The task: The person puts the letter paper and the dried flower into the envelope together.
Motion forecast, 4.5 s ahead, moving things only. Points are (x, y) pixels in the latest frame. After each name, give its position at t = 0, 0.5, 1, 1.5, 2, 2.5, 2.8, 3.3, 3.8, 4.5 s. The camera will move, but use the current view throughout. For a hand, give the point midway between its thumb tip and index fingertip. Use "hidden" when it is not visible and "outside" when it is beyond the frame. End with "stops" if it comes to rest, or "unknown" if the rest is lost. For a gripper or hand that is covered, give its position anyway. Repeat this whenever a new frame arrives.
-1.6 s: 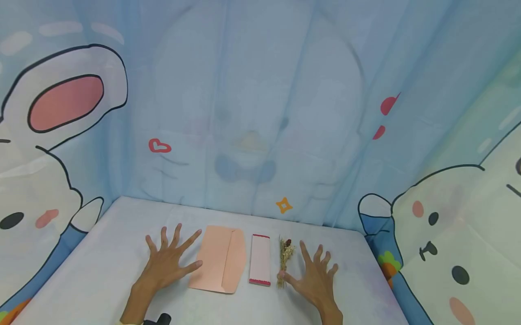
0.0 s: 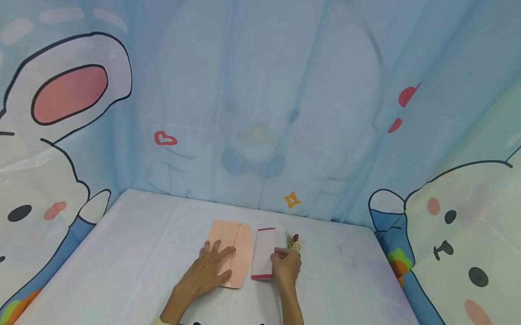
white letter paper with red borders: (264, 254) (251, 251) (243, 255) (242, 253) (240, 253) (237, 253) (237, 253) (235, 251) hidden hidden
right hand: (288, 250) (277, 248) (267, 252) (265, 250) (262, 249) (258, 249) (256, 248) (253, 247) stops

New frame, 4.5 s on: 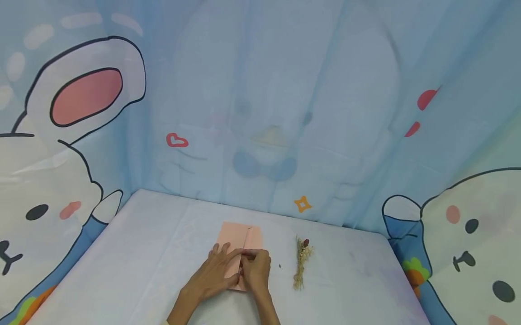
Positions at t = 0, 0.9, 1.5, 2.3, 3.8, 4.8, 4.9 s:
small dried flower bouquet: (301, 261) (303, 260) (302, 260) (302, 259) (255, 254) (247, 250) (246, 247)
right hand: (259, 251) (318, 260) (316, 263) (315, 262) (269, 257) (258, 255) (257, 254)

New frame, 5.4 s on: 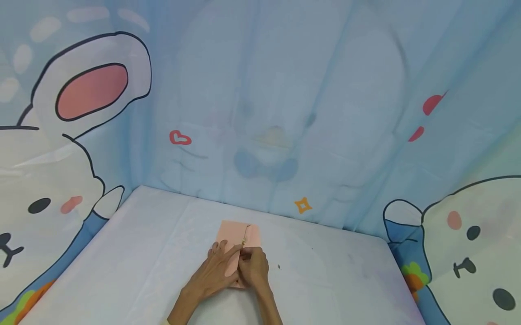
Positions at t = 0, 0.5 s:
right hand: (253, 253) (281, 251)

